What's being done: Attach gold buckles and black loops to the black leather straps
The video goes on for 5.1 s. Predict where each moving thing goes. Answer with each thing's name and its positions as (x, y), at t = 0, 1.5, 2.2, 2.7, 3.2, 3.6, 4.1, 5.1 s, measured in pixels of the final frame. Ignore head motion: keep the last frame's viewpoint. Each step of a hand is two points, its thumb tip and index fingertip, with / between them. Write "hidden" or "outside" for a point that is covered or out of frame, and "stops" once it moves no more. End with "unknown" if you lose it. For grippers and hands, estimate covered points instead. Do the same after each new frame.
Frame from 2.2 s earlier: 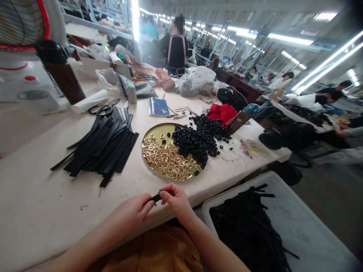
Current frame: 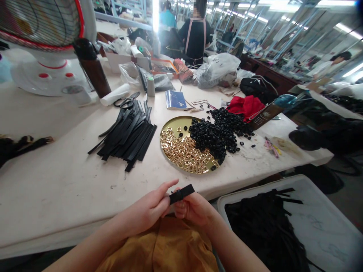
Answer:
black leather strap: (177, 196) (154, 192) (153, 191) (161, 186) (163, 190) (169, 187) (171, 188) (167, 182)
left hand: (170, 198)/(178, 181) (172, 180)/(169, 184) (169, 184)/(164, 188) (164, 189)/(166, 193) (167, 193)/(167, 197) (171, 190)/(167, 198) (173, 191)/(164, 198) (173, 183)/(170, 190)
right hand: (177, 194)/(177, 200) (174, 185)/(171, 186) (168, 188)/(171, 180) (176, 179)/(176, 175) (168, 187)/(168, 187) (174, 183)/(174, 189) (171, 188)/(174, 190) (204, 153)/(201, 153)

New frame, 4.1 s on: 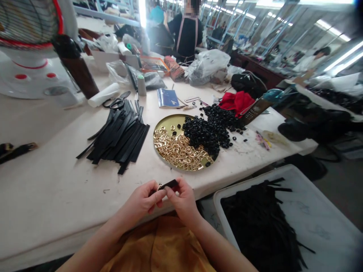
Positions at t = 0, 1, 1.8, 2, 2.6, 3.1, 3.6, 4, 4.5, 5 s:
black leather strap: (166, 187) (162, 181) (159, 175) (160, 179) (157, 184) (159, 189) (158, 196) (160, 196) (164, 197) (167, 205)
gold buckle: (161, 186) hidden hidden hidden (159, 183) (166, 187) (177, 183) (177, 188) hidden hidden
small black loop: hidden hidden (170, 170) (168, 175) hidden hidden (167, 191) (166, 194) (165, 197) (166, 200)
left hand: (168, 190)/(159, 197) (167, 182)/(165, 189) (165, 176)/(164, 183) (165, 180)/(164, 188) (160, 184)/(164, 177) (163, 190)/(163, 182) (162, 198)/(162, 196) (163, 200)/(166, 197) (165, 199)/(168, 198) (167, 207)/(172, 204)
right hand: (166, 187)/(169, 189) (198, 150)/(195, 150) (172, 169)/(172, 170) (170, 174)/(171, 172) (168, 180)/(164, 180) (166, 189)/(163, 189) (170, 184)/(173, 187) (168, 188)/(170, 186) (168, 193)/(169, 194) (170, 203)/(168, 203)

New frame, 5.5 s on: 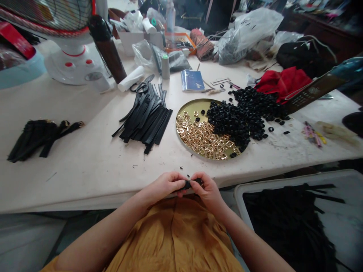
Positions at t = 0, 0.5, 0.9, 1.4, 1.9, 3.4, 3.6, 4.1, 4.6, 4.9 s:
black leather strap: (185, 185) (179, 181) (182, 183) (171, 208) (168, 207) (170, 184) (167, 187) (167, 187) (184, 182) (184, 183)
small black loop: (188, 184) (187, 179) (186, 182) (187, 194) (188, 193) (187, 180) (187, 182) stops
left hand: (187, 183)/(188, 187) (185, 185)/(185, 185) (182, 183)/(179, 192) (185, 190)/(178, 201) (185, 189)/(185, 199) (188, 188)/(190, 192) (185, 184)/(185, 184) (187, 182)/(186, 186) (185, 188)/(182, 193) (182, 187)/(179, 195)
right hand: (191, 182)/(192, 181) (191, 176)/(192, 176) (189, 179)/(189, 179) (188, 185)/(189, 187) (189, 185)/(190, 186) (191, 177)/(192, 177) (190, 178)/(190, 179) (189, 182)/(189, 184) (191, 183)/(191, 170) (193, 184)/(191, 183)

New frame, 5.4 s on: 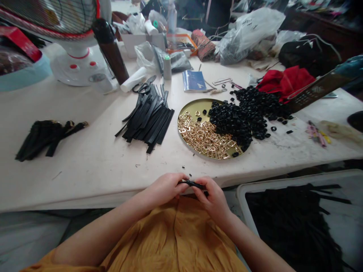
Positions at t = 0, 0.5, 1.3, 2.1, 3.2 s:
black leather strap: (187, 183) (191, 186) (187, 190) (187, 192) (180, 194)
small black loop: (191, 184) (191, 186) (190, 188) (189, 190) (186, 192)
left hand: (187, 186)/(188, 188) (189, 187)/(187, 191) (188, 192)/(192, 192) (185, 190)/(185, 194) (184, 197)/(180, 197)
right hand: (196, 187)/(194, 185) (196, 189)/(193, 189) (197, 193)/(193, 192) (193, 192)/(192, 191) (189, 193)/(189, 195)

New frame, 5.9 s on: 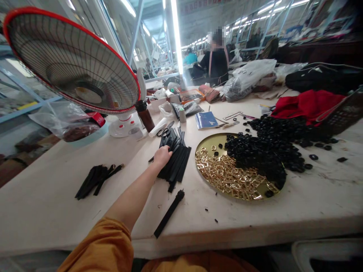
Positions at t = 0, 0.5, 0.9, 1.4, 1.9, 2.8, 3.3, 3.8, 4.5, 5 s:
black leather strap: hidden (186, 193) (193, 193) (211, 232) (217, 236) (220, 202) (219, 215) (217, 204) (217, 209) (203, 206)
small black loop: hidden hidden hidden hidden hidden (233, 199) (224, 214) hidden hidden hidden
left hand: (172, 151)/(170, 148) (179, 207)/(179, 196) (191, 197)/(193, 191) (222, 223)/(227, 224) (226, 226)/(230, 210) (222, 207)/(226, 216) (221, 217)/(225, 226) (216, 209)/(218, 208) (216, 213)/(215, 222) (216, 201)/(214, 205)

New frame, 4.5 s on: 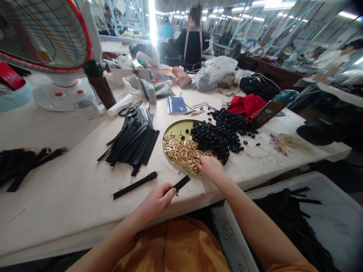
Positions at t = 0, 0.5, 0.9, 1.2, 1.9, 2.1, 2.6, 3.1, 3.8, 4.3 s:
black leather strap: (178, 187) (166, 185) (164, 186) (166, 184) (171, 191) (170, 193) (168, 193) (174, 188) (174, 188) (173, 191)
gold buckle: hidden (178, 179) (177, 183) (185, 175) (184, 180) (182, 184) (182, 188) (174, 191) (168, 190) (167, 195)
left hand: (177, 190)/(175, 198) (178, 179)/(175, 183) (176, 182)/(174, 188) (170, 187)/(170, 194) (170, 196)/(172, 201) (169, 198)/(172, 201) (167, 197)/(170, 201) (176, 191)/(173, 198) (173, 193)/(169, 202) (173, 195)/(166, 203)
right hand: (201, 163)/(202, 165) (178, 182)/(180, 185) (178, 185)/(179, 176) (185, 178)/(186, 172) (182, 184)/(183, 182) (183, 184)/(182, 176) (182, 187)/(176, 182) (179, 186)/(176, 192) (173, 194)/(170, 190) (174, 194)/(173, 195)

